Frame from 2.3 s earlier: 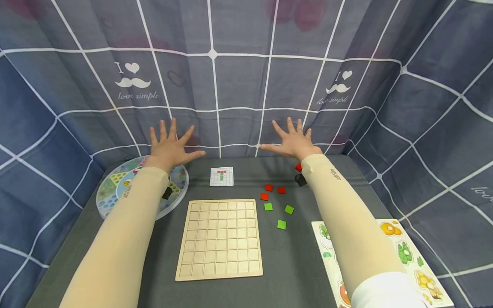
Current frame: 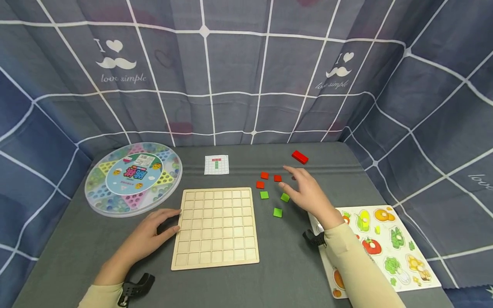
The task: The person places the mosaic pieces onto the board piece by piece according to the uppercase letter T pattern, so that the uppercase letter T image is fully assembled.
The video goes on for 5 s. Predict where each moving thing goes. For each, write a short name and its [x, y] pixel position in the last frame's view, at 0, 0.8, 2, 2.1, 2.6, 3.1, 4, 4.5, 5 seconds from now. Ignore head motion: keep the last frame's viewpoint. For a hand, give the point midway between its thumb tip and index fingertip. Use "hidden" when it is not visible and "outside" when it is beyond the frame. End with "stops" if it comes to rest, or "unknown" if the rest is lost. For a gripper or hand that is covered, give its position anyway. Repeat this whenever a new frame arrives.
red square mosaic tile: [278, 178] [278, 178] [277, 178] [278, 178] [267, 174] [232, 185] [210, 202] stops
right hand: [281, 177] [280, 172] [278, 180] [278, 179] [267, 177] [230, 188] [207, 206] [204, 207] [211, 197]

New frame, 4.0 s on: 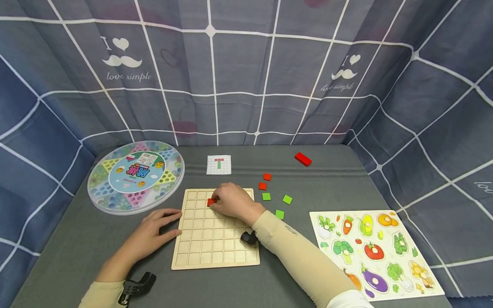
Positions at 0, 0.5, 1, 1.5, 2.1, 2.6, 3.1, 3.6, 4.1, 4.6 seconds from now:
red square mosaic tile: [263, 186] [263, 186] [263, 186] [263, 186] [263, 186] [262, 186] [261, 186] [262, 184] [249, 185] [223, 198]
right hand: [208, 206] [206, 207] [212, 197] [239, 183] [263, 183] [261, 186] [261, 188] [261, 188] [247, 189] [221, 201]

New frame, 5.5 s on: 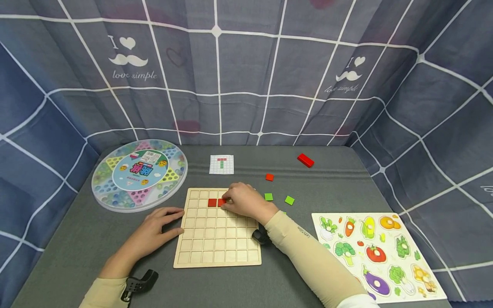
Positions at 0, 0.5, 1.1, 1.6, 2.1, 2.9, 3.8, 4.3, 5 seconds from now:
red square mosaic tile: [270, 177] [270, 177] [270, 177] [270, 177] [270, 177] [270, 176] [240, 191] [231, 201] [231, 203]
right hand: [219, 206] [225, 197] [249, 182] [270, 177] [269, 178] [269, 179] [240, 193] [230, 204] [230, 204]

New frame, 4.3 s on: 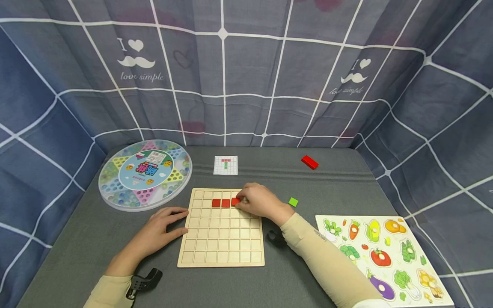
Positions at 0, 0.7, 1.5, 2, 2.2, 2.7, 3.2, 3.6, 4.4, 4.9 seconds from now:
green square mosaic tile: [272, 198] [272, 198] [272, 198] [272, 198] [272, 198] [272, 198] [272, 196] [259, 197] [224, 211] [225, 211]
right hand: [234, 205] [234, 204] [251, 196] [264, 198] [268, 198] [270, 200] [270, 199] [258, 200] [223, 215] [223, 217]

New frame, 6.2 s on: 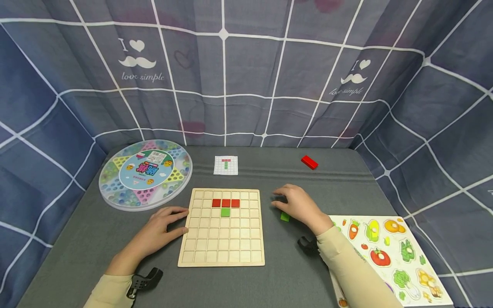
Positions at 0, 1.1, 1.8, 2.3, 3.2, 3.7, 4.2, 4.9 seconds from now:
green square mosaic tile: hidden [293, 202] [293, 201] [289, 201] [230, 216] [224, 222] stops
right hand: [271, 200] [291, 203] [291, 203] [287, 203] [228, 219] [222, 226] [221, 226] [243, 211]

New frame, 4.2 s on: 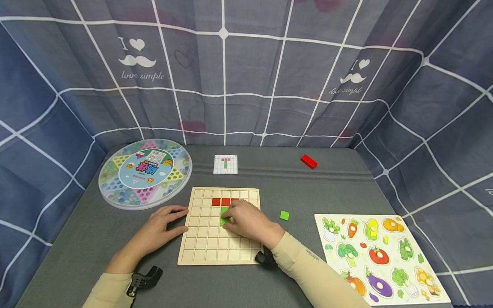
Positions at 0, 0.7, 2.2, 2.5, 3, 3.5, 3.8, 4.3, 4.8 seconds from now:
green square mosaic tile: [284, 216] hidden [284, 215] [284, 215] [284, 215] [284, 215] [284, 214] [272, 213] [234, 224]
right hand: [221, 225] [243, 210] [282, 216] [282, 217] [282, 218] [282, 218] [282, 217] [268, 217] [234, 225]

